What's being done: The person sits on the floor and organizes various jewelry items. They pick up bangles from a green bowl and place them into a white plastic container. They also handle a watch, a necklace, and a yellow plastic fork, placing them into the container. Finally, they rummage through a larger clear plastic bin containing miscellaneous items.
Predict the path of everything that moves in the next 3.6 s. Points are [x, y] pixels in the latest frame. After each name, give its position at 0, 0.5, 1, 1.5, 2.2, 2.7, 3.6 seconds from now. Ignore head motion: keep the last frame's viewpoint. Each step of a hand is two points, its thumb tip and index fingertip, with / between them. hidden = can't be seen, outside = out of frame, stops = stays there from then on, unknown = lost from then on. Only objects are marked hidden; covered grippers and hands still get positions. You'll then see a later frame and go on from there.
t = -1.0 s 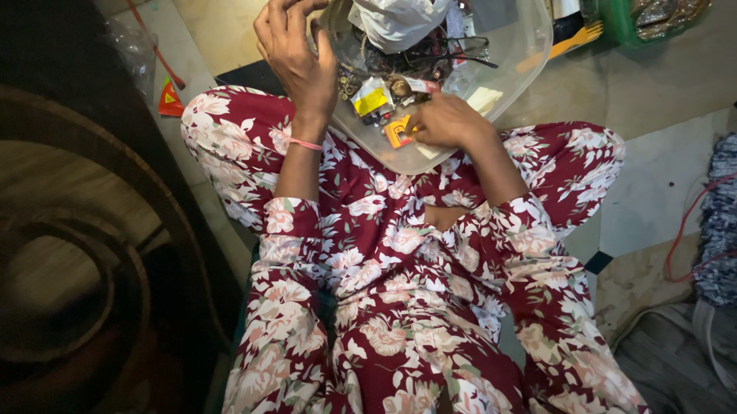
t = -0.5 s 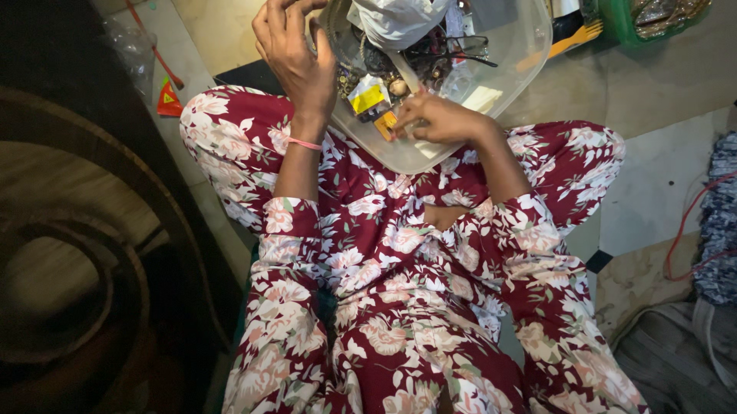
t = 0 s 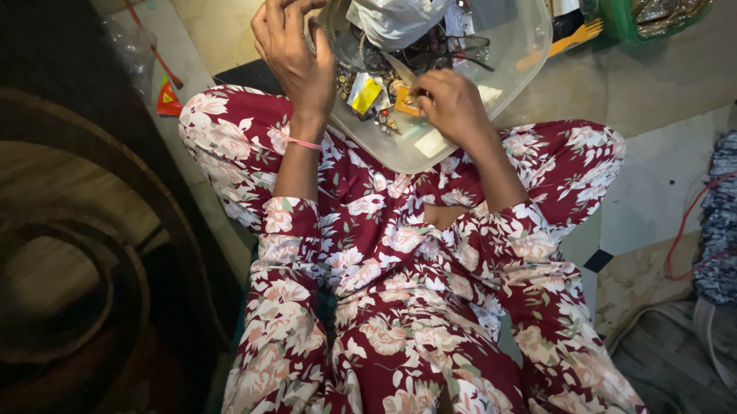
large clear plastic bin: [432, 67] [428, 63] [421, 38] [390, 4] outside outside outside
small orange box: [408, 101] [438, 99] stops
left hand: [318, 25]/[316, 5] [321, 28]/[316, 2] [353, 97]/[306, 67] [355, 120]/[326, 85] [340, 73]/[349, 69] [272, 51]/[282, 45] [245, 25]/[261, 8]
right hand: [421, 98]/[418, 92] [431, 74]/[435, 76] [491, 97]/[511, 80] [432, 95]/[456, 85] [508, 88]/[507, 77] [473, 86]/[470, 78] [488, 66]/[488, 55]

